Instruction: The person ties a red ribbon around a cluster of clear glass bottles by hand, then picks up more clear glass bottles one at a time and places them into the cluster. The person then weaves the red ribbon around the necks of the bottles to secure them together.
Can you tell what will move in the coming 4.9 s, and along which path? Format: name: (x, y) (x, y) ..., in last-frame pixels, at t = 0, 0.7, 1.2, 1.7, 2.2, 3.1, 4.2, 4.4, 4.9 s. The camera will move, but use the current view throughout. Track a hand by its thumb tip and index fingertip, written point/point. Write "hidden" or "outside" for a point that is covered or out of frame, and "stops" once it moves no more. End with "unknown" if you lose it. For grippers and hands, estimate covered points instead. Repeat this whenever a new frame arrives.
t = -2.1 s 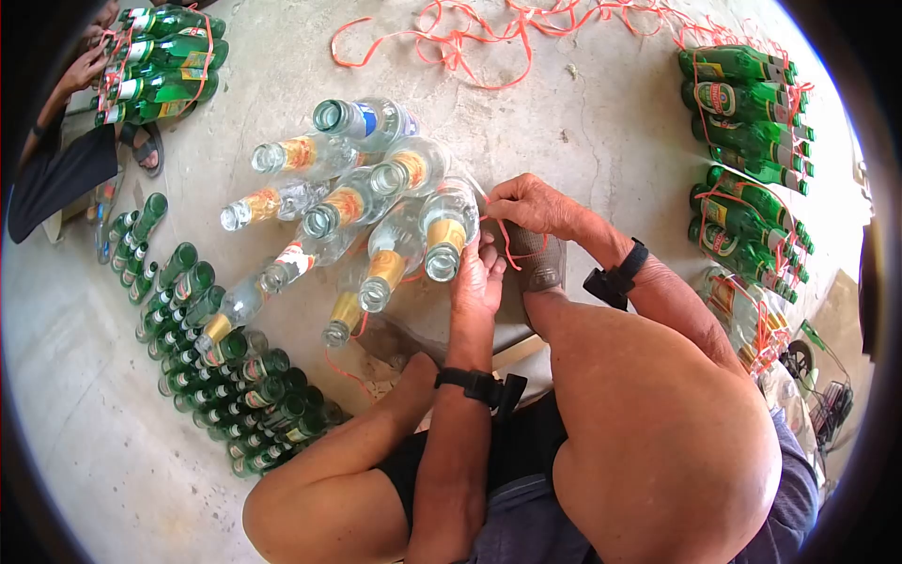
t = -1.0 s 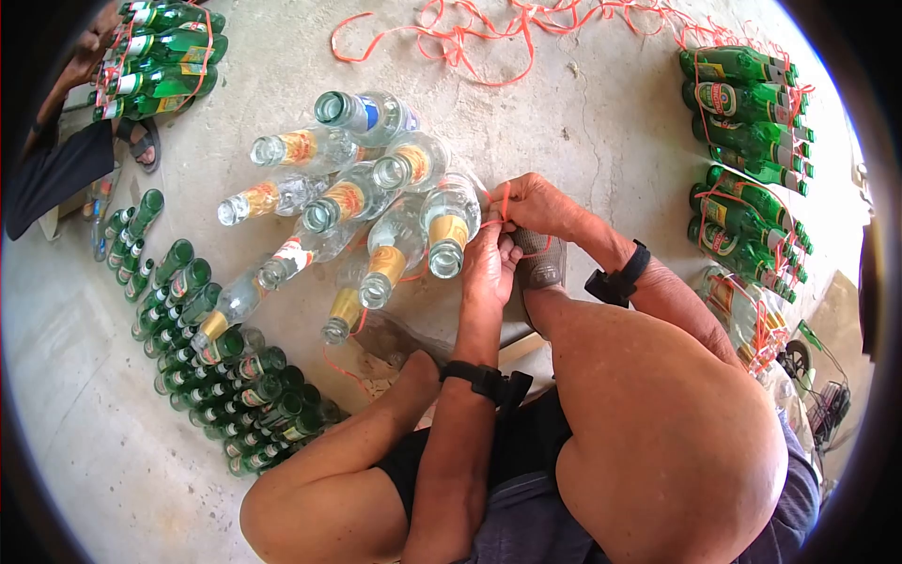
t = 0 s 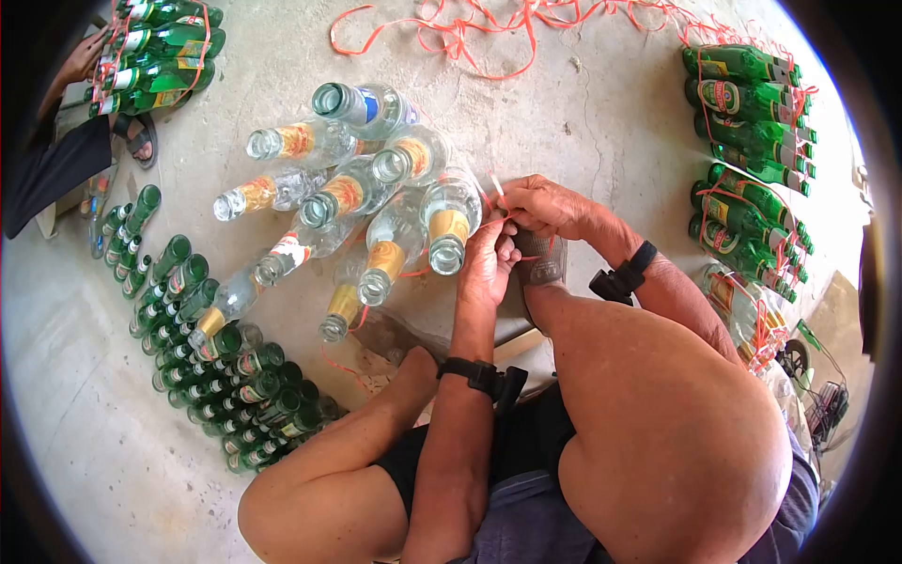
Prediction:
red ribbon: (503, 220) (496, 221) (497, 230) (490, 226) (488, 229) (486, 234) (483, 241) (479, 241) (480, 232)
left hand: (496, 218)/(499, 219) (503, 232)/(507, 236) (512, 247)/(515, 255) (456, 232)/(467, 233) (454, 227)/(455, 228) (463, 223)/(466, 228) (456, 242)/(457, 244) (460, 243)/(463, 245) (448, 244)/(443, 243)
right hand: (502, 201)/(497, 216) (492, 206)/(483, 214) (490, 207)/(488, 214) (491, 212)/(488, 215) (489, 214)/(485, 219) (488, 220)/(481, 225) (489, 200)/(486, 200) (487, 194)/(482, 190) (493, 183)/(490, 183)

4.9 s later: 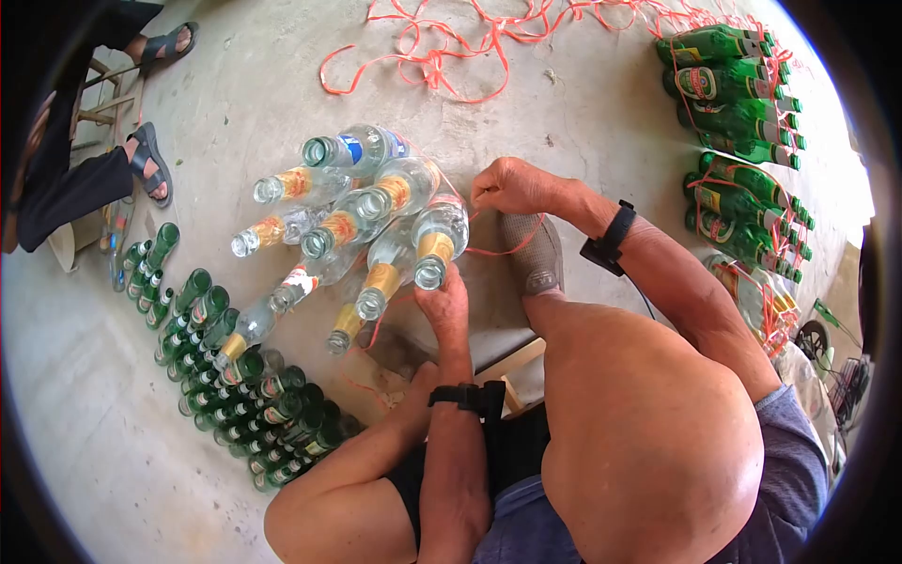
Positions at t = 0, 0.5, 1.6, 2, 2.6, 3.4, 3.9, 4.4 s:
left hand: (447, 263)/(443, 262) (470, 269)/(475, 272) (465, 239)/(469, 241) (453, 237)/(462, 246) (450, 235)/(461, 251) (455, 240)/(457, 250) stops
right hand: (481, 203)/(479, 203) (483, 236)/(481, 236) (486, 235)/(493, 241) (480, 216)/(490, 218) (484, 216)/(496, 220) (484, 213)/(497, 214) (481, 209)/(495, 209) (482, 207)/(494, 207)

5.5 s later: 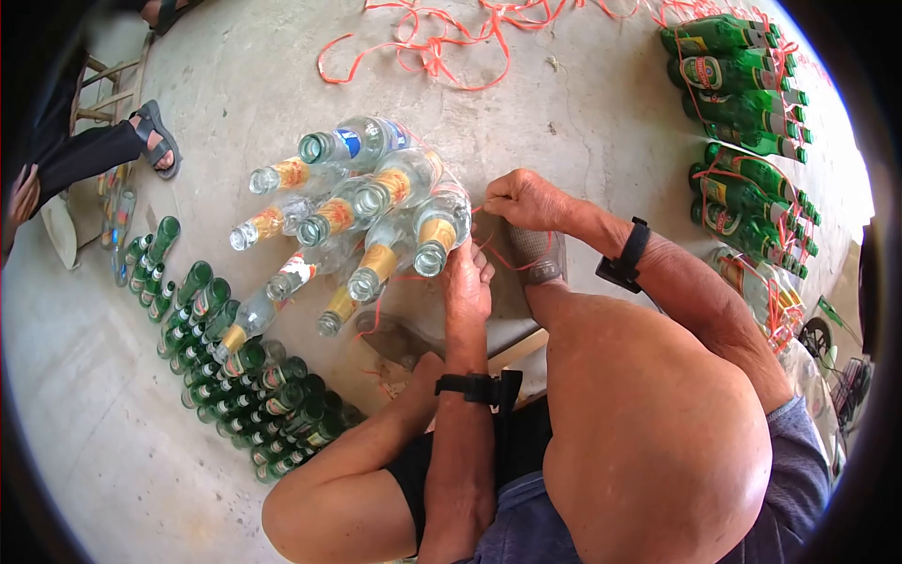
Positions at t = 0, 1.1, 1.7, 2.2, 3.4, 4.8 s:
right hand: (492, 207)/(499, 211) (480, 215)/(492, 218) (482, 213)/(491, 222) (480, 213)/(486, 223) (508, 224)/(517, 227) (497, 205)/(503, 208)

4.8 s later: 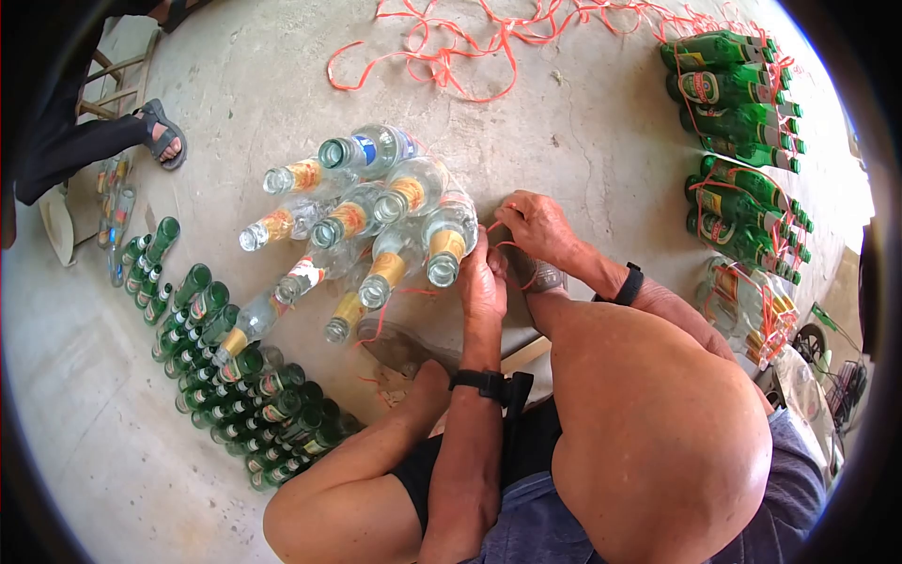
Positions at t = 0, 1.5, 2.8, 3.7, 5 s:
red ribbon: (495, 237) (492, 254) (486, 256) stops
right hand: (502, 215)/(507, 218) (489, 229)/(480, 231) (481, 229)/(476, 230) (489, 229)/(487, 236) (488, 227)/(489, 239)

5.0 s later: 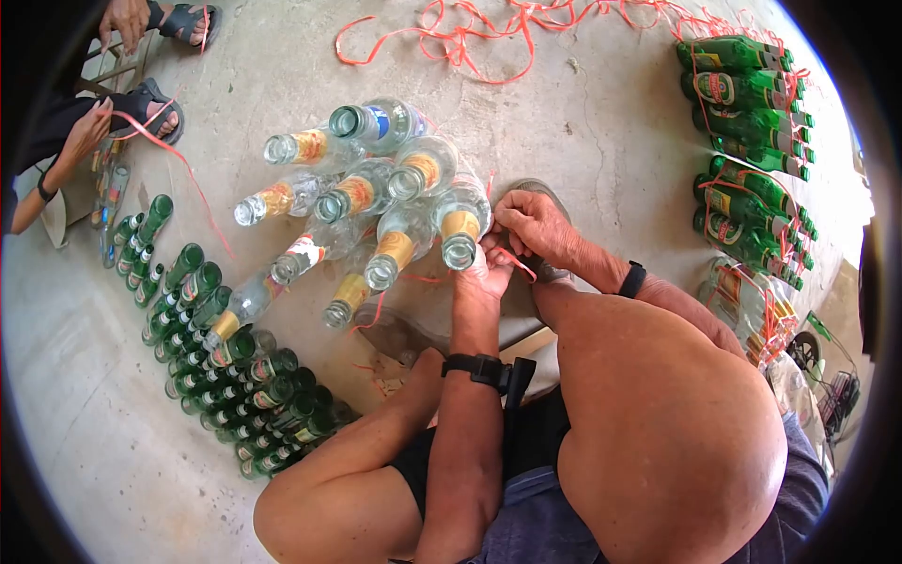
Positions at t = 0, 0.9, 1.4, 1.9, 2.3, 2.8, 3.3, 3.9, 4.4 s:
red ribbon: (498, 247) (493, 256) (485, 257) (484, 261) (483, 258) (482, 262) (490, 254) (465, 246) (444, 266)
left hand: (482, 212)/(487, 222) (483, 215)/(486, 229) (471, 225)/(472, 233) (475, 223)/(478, 232) (472, 224)/(474, 235) (461, 227)/(465, 236) (471, 227)/(468, 227) (461, 266)/(464, 260) (249, 324)/(227, 348)
right hand: (498, 211)/(499, 224) (499, 206)/(499, 215) (494, 188)/(495, 193) (490, 194)/(494, 208) (493, 198)/(494, 209) (495, 191)/(497, 193) (499, 190)/(498, 200) (490, 192)/(487, 199) (547, 188)/(541, 192)

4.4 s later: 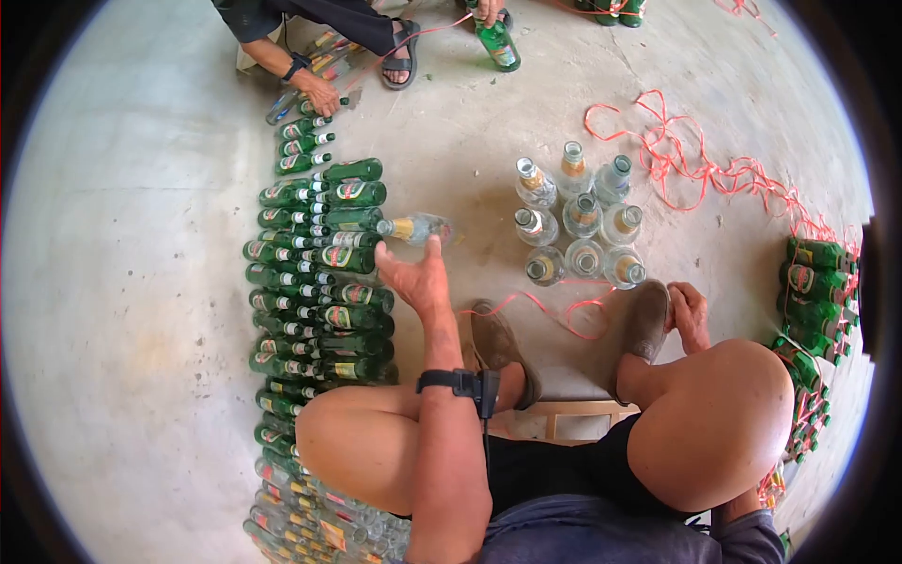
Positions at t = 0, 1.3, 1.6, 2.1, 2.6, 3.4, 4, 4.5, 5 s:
clear glass bottle with yellow neck label: (416, 228) (513, 207) (622, 185) (637, 183) (626, 188) (618, 204) (607, 211) (613, 210) (622, 215)
clear glass bottle with orange-gold neck label: (623, 223) (623, 223) (623, 223) (629, 220) (634, 218) (638, 223) (645, 223) (650, 222) hidden
left hand: (428, 240)/(387, 244) (538, 195)/(493, 151) (669, 185)/(646, 165) (675, 183)/(652, 160) (664, 186)/(643, 165) (652, 210)/(628, 202) (630, 218)/(615, 195) (643, 223)/(624, 200) (646, 233)/(634, 189)
right hand: (673, 289)/(666, 292) (655, 257)/(658, 212) (660, 254)/(666, 196) (629, 241)/(630, 201) (642, 230)/(643, 207) (646, 235)/(645, 212) (644, 241)/(633, 207) (648, 241)/(634, 200) (606, 253)/(618, 185)

